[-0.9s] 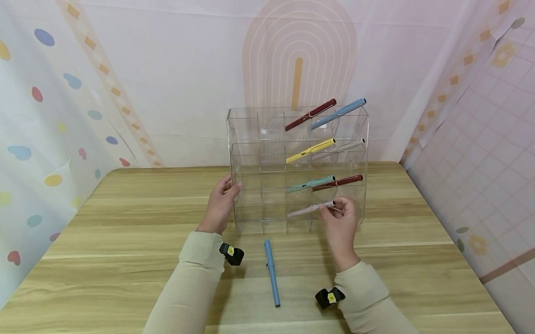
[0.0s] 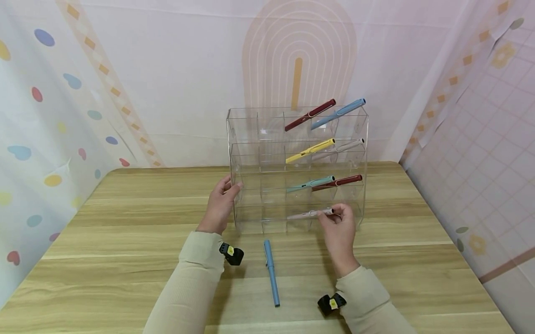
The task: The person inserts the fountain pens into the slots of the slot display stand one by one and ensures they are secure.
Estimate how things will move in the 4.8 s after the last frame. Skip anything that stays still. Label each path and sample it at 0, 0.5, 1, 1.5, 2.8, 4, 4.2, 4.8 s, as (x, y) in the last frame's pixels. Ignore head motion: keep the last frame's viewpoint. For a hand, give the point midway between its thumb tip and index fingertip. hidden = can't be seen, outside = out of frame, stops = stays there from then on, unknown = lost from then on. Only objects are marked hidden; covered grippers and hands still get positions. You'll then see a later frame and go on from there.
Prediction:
blue fountain pen: (273, 273) (273, 273) (273, 273) (273, 273) (272, 272) (273, 272) (275, 272) (285, 269)
right hand: (311, 210) (313, 211) (316, 225) (291, 242) (250, 245) (251, 247) (253, 245) (267, 235)

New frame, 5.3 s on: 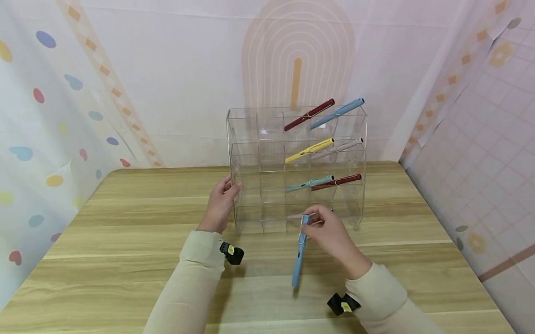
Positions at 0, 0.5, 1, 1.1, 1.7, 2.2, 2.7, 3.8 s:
blue fountain pen: (300, 251) (327, 234) (351, 217) (355, 214) (360, 201) (350, 202) (343, 207) (337, 213)
right hand: (290, 219) (323, 206) (353, 195) (358, 194) (366, 189) (352, 195) (342, 202) (337, 207)

